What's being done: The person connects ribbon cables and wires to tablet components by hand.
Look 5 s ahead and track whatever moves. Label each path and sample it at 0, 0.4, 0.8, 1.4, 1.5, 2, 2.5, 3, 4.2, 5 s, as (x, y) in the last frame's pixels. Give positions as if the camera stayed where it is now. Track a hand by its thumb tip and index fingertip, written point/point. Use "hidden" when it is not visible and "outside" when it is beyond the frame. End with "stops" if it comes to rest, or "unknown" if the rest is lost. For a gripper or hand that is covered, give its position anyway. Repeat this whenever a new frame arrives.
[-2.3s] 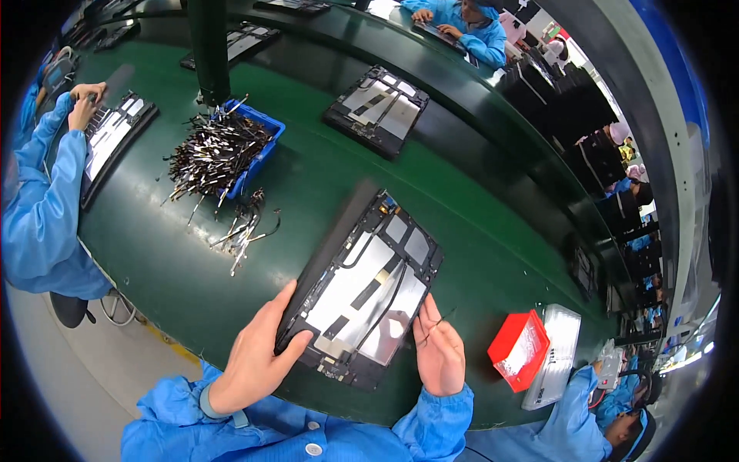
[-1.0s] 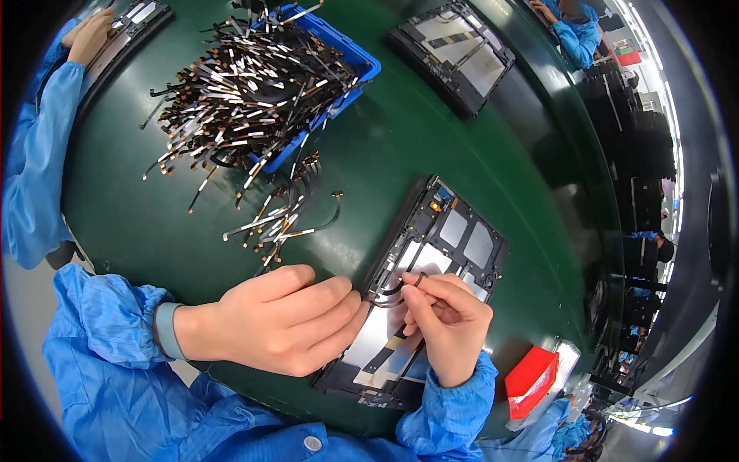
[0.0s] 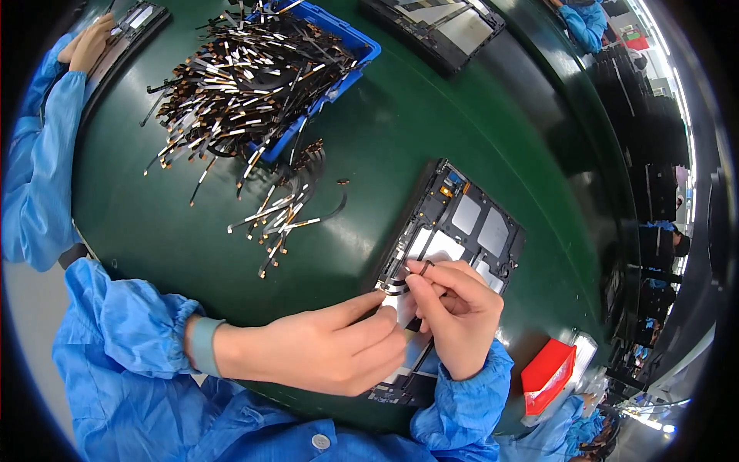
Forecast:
opened black tablet with silver panels: (441, 281) (441, 281) (441, 281) (441, 281) (441, 281) (441, 281) (425, 283) (518, 120) (551, 72) (551, 72)
thin black ribbon cable: (408, 274) (419, 270) (417, 260) (421, 261) (421, 262) (422, 256) (422, 255) hidden hidden hidden
thin black ribbon cable: hidden hidden hidden hidden hidden hidden hidden hidden (459, 287) (467, 313)
left hand: (369, 344)/(383, 331) (395, 336)/(391, 328) (401, 343)/(376, 320) (406, 354)/(369, 325) unknown
right hand: (411, 283)/(411, 262) (424, 268)/(433, 251) (428, 259)/(438, 244) (435, 242)/(443, 236) (435, 241)/(444, 235) (427, 295)/(426, 258) (381, 396)/(413, 360) (493, 181)/(535, 153) (451, 317)/(464, 303) (540, 369)/(542, 365)

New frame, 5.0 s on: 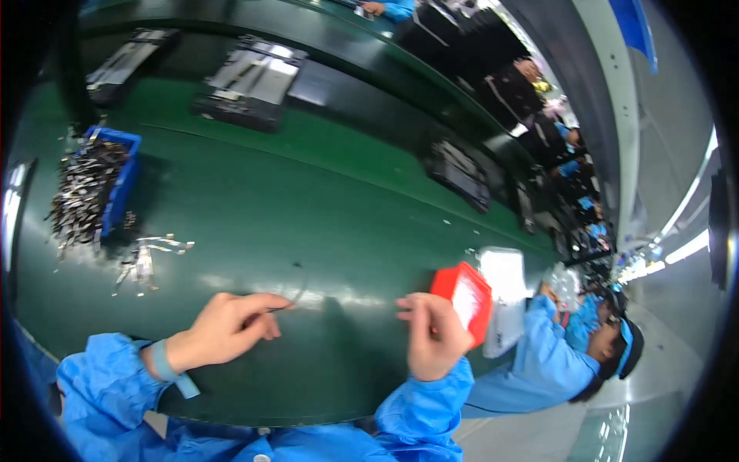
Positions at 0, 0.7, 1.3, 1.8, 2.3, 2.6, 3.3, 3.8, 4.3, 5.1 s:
opened black tablet with silver panels: (460, 173) (460, 173) (449, 157) (369, 272) (339, 303) (341, 311) stops
thin black ribbon cable: (303, 289) (300, 286) (302, 289) (260, 269) (331, 361) (332, 378) (321, 312) (315, 312) (312, 313) (312, 303)
left hand: (268, 322)/(291, 305) (268, 317)/(282, 313) (271, 310)/(278, 313) (248, 320)/(258, 317) (297, 395)/(313, 389) (303, 413)/(317, 408) (295, 377)/(282, 348) (276, 345)/(288, 333) (294, 358)/(291, 337) (309, 350)/(291, 341)
right hand: (419, 304)/(416, 300) (480, 226)/(491, 217) (473, 171)/(479, 182) (414, 201)/(399, 190) (386, 295)/(409, 250) (381, 349)/(399, 309) (315, 325)/(313, 305) (312, 327)/(311, 298) (323, 309)/(316, 294) (320, 296)/(321, 286)

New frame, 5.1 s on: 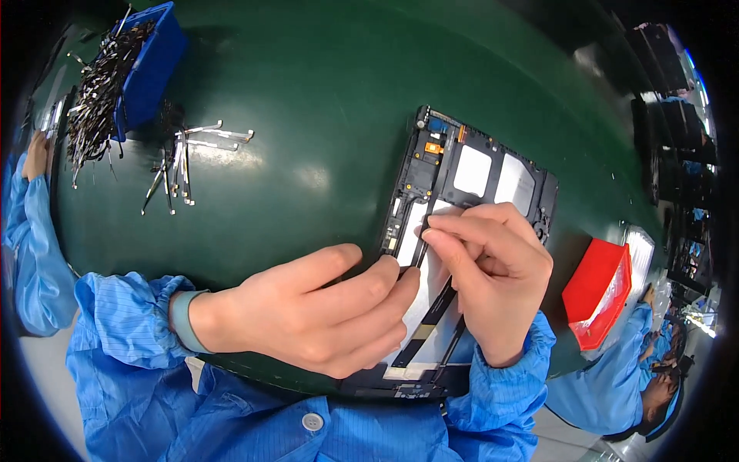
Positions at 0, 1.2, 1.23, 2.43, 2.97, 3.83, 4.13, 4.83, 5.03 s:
opened black tablet with silver panels: (454, 256) (454, 256) (454, 256) (457, 258) (494, 169) outside stops
thin black ribbon cable: (419, 248) (422, 247) (422, 246) (418, 230) (418, 230) hidden hidden hidden hidden
thin black ribbon cable: hidden hidden hidden hidden hidden hidden hidden (383, 38) (415, 3)
small bunch of loose ribbon cables: (181, 156) (181, 156) (181, 156) (181, 156) (181, 156) (213, 181) (220, 202) (216, 177) (216, 177)
left hand: (392, 325)/(369, 303) (389, 318)/(367, 308) (389, 318)/(368, 309) (372, 345)/(376, 297) (266, 201)/(284, 161) (222, 268)/(210, 234) (173, 234)/(165, 211) (193, 270)/(180, 244) (218, 253)/(191, 201)
right hand: (435, 237)/(441, 221) (435, 229)/(445, 215) (436, 228)/(446, 215) (510, 285)/(532, 240) (573, 228)/(603, 176) (201, 148)/(190, 126) (192, 161)/(179, 147) (407, 23)/(404, 16) (451, 3)/outside

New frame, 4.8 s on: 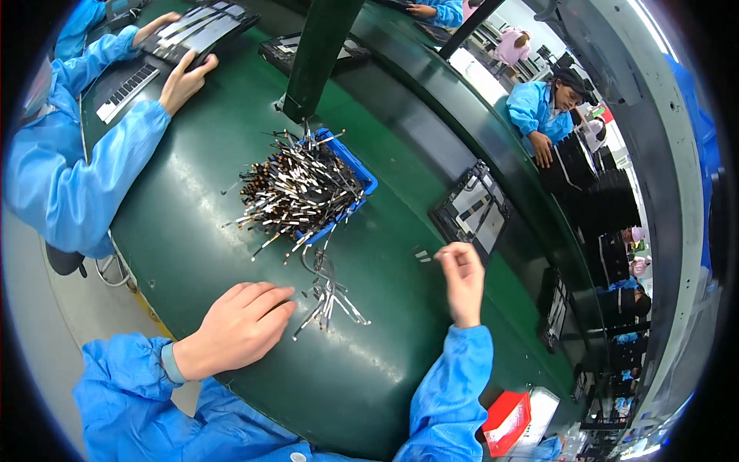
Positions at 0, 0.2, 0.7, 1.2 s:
thin black ribbon cable: (427, 256) (443, 232) (411, 349) (424, 360)
left hand: (279, 322)/(291, 304) (301, 321)/(314, 287) (393, 323)/(400, 317) (393, 373)/(406, 374)
right hand: (440, 254)/(441, 251) (459, 239)/(459, 237) (445, 328)/(445, 323) (417, 377)/(426, 367)

